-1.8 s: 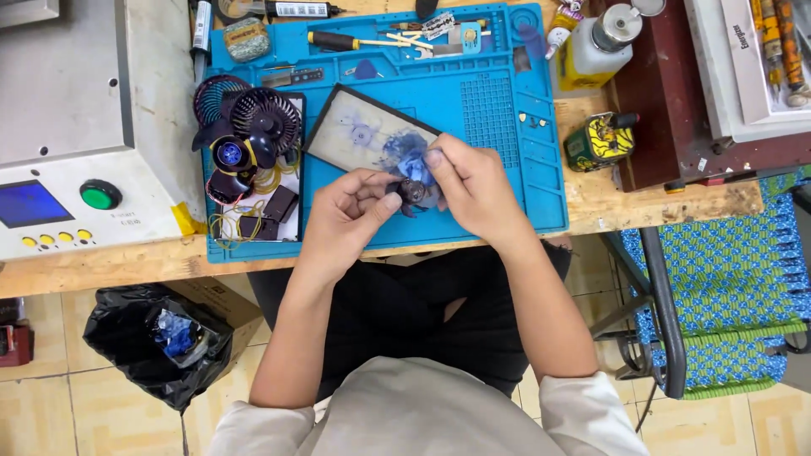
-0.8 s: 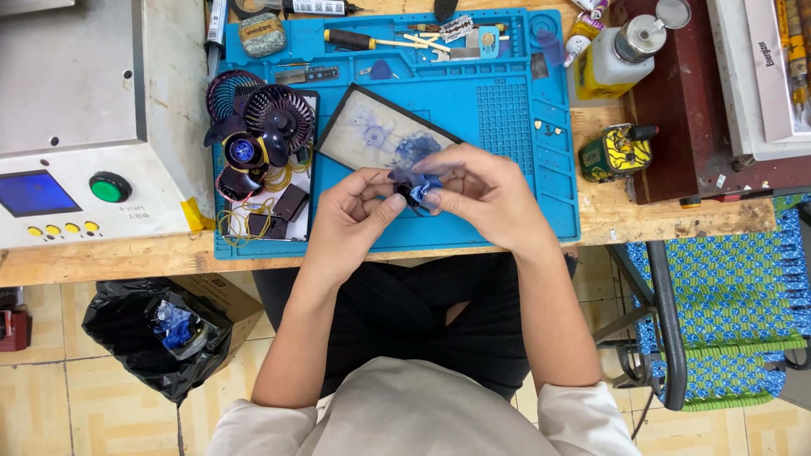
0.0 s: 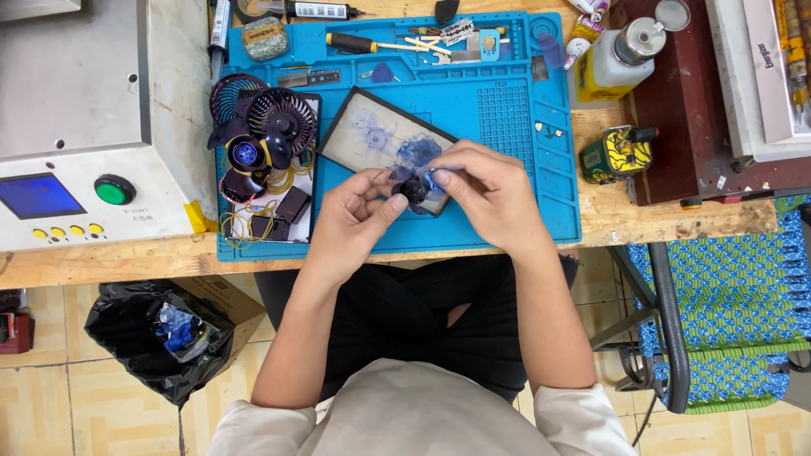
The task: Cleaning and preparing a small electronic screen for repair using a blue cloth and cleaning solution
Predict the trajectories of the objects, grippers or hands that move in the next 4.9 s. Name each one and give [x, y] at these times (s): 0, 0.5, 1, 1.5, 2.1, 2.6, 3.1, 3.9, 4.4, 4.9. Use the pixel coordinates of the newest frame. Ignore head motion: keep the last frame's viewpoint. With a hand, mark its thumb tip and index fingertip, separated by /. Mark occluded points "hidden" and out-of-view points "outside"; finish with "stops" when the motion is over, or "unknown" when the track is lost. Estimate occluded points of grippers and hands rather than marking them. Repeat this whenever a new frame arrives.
small dark plastic fan blade: [411, 189] [412, 184] [408, 190] [412, 199] [407, 193] [404, 187] [395, 179] stops
crumpled blue-stained cloth: [433, 179] [431, 172] [453, 169] [430, 205] [424, 197] [424, 189] [414, 175] [405, 179] [411, 179] [414, 178]
left hand: [403, 196]/[405, 179] [403, 193]/[403, 173] [399, 195]/[407, 178] [397, 204]/[408, 187] [399, 196]/[406, 182] [399, 191]/[404, 175] [383, 184]/[385, 167] stops
right hand: [436, 171]/[424, 173] [433, 178]/[433, 163] [454, 161]/[443, 165] [435, 200]/[436, 189] [426, 200]/[432, 176] [422, 196]/[426, 171] [401, 174]/[407, 170] [403, 178]/[403, 176] stops

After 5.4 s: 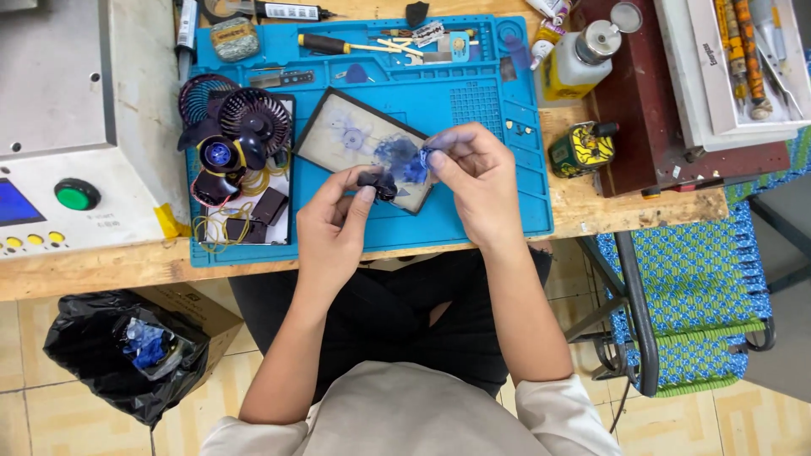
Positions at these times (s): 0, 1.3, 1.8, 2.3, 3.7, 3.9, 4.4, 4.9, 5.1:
small dark plastic fan blade: [379, 184] hidden hidden [352, 142] [399, 153] [403, 156] [391, 141] stops
crumpled blue-stained cloth: [417, 163] hidden hidden [399, 144] [412, 136] [415, 139] [414, 132] [444, 116] [426, 124]
right hand: [429, 154]/[435, 143] [383, 160]/[375, 143] [377, 155]/[370, 136] [394, 152]/[381, 137] [408, 135]/[405, 129] [412, 134]/[412, 127] [412, 135]/[413, 121] [452, 101]/[450, 98] [430, 119]/[437, 104]

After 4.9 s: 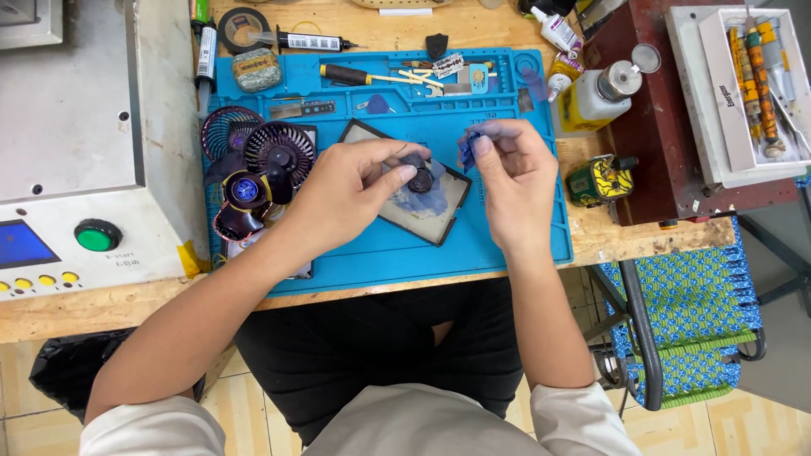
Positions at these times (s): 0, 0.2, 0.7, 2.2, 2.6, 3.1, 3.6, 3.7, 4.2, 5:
crumpled blue-stained cloth: [468, 149] [451, 158] [440, 160] [438, 167] [438, 168] [442, 169] [445, 169] [446, 170] [448, 173] [443, 177]
left hand: [407, 169]/[421, 148] [406, 166]/[419, 143] [418, 161]/[427, 139] [409, 163]/[424, 145] [416, 167]/[427, 151] [411, 173]/[423, 155] [416, 181]/[429, 162] [413, 173]/[426, 153] [421, 178]/[435, 160] [412, 158]/[425, 135]
right hand: [477, 136]/[474, 133] [454, 153]/[461, 139] [433, 167]/[440, 149] [435, 171]/[441, 160] [435, 170]/[443, 166] [433, 175]/[436, 172] [438, 173]/[444, 185] [435, 173]/[438, 175] [445, 163]/[449, 183] [447, 177]/[453, 162]

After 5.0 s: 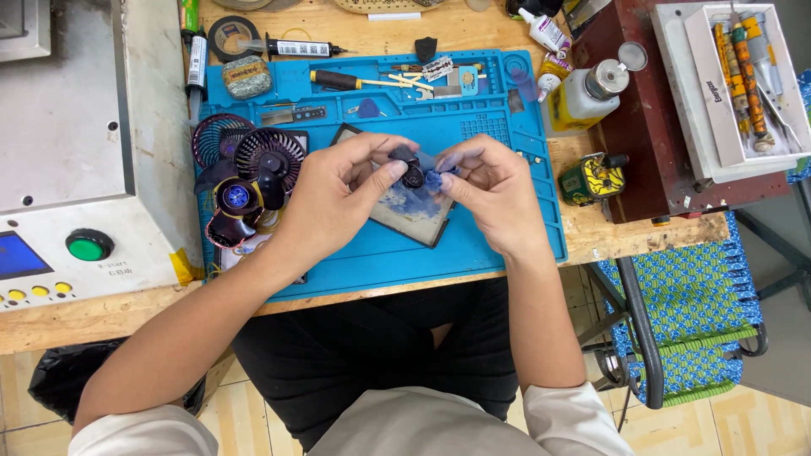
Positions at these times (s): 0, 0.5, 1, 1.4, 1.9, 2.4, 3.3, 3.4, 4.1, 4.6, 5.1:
small dark plastic fan blade: [411, 170] [412, 173] [405, 155] [406, 159] [413, 167] [418, 173] [403, 166] [400, 165] [388, 151] [393, 149] [381, 162]
crumpled blue-stained cloth: [435, 179] [443, 173] [453, 160] [588, 119] [631, 69] [614, 71] [429, 154] [421, 156] [411, 138] [413, 151] [426, 148]
left hand: [402, 160]/[414, 137] [402, 169]/[412, 142] [394, 161]/[402, 133] [395, 165]/[406, 149] [399, 171]/[413, 153] [408, 178]/[415, 153] [398, 164]/[403, 125] [397, 162]/[402, 126] [385, 151]/[390, 118] [385, 155]/[390, 130] [371, 160]/[388, 144]
right hand: [438, 179]/[445, 164] [436, 177]/[439, 157] [453, 157]/[456, 149] [593, 109]/[597, 113] [632, 70]/[642, 64] [621, 65]/[628, 67] [432, 149]/[434, 133] [419, 159]/[421, 139] [413, 122]/[407, 134] [403, 157]/[413, 140] [416, 156]/[425, 141]

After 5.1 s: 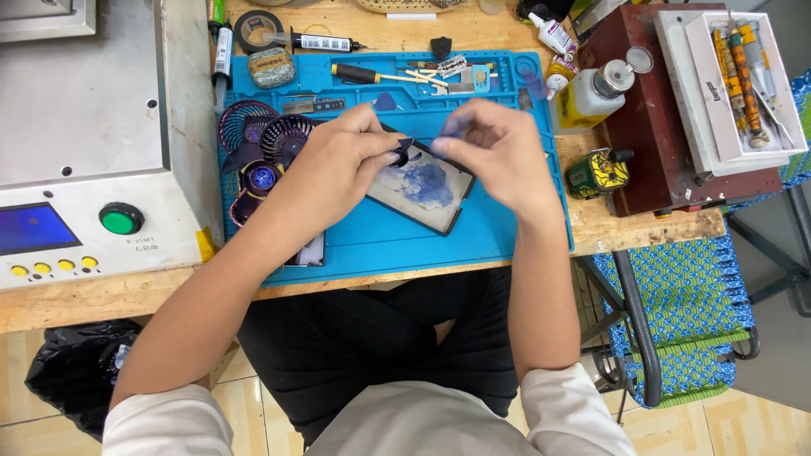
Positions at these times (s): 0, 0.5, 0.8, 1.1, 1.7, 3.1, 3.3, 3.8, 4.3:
small dark plastic fan blade: [400, 151] [409, 143] [409, 155] [415, 144] [410, 137] [412, 135] [410, 135] [413, 141] [416, 140]
crumpled blue-stained cloth: [444, 139] [431, 136] [428, 147] [435, 137] [442, 126] [435, 146] [432, 148] [452, 149] [465, 129]
left hand: [391, 149]/[408, 134] [401, 148]/[409, 122] [398, 158]/[413, 139] [401, 147]/[413, 125] [405, 141]/[409, 119] [412, 142]/[414, 130] [410, 137]/[413, 126] [411, 146]/[412, 132] [411, 151]/[410, 131]
right hand: [434, 147]/[443, 132] [421, 142]/[429, 121] [424, 148]/[421, 146] [438, 122]/[430, 133] [445, 118]/[441, 112] [439, 149]/[441, 142] [436, 147]/[439, 140] [461, 146]/[470, 138] [474, 124]/[499, 106]

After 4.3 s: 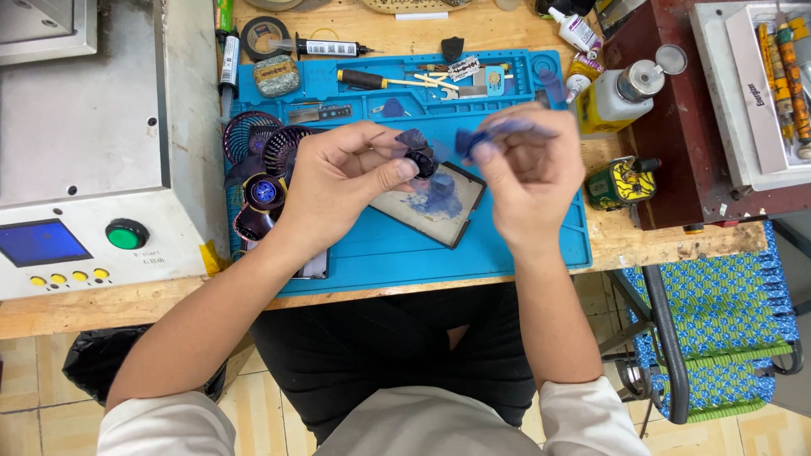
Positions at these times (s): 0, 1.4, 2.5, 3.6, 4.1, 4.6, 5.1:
crumpled blue-stained cloth: [469, 144] [445, 151] [446, 153] [446, 141] [449, 151] [451, 150] [450, 144]
left hand: [412, 167]/[412, 145] [410, 166]/[410, 144] [417, 163]/[416, 140] [413, 162]/[414, 139] [418, 171]/[419, 149] [421, 174]/[419, 135] [418, 166]/[409, 107]
right hand: [478, 140]/[506, 120] [442, 161]/[474, 133] [441, 161]/[448, 143] [452, 146]/[451, 132] [442, 161]/[440, 162] [448, 156]/[445, 159] [449, 148]/[444, 122]

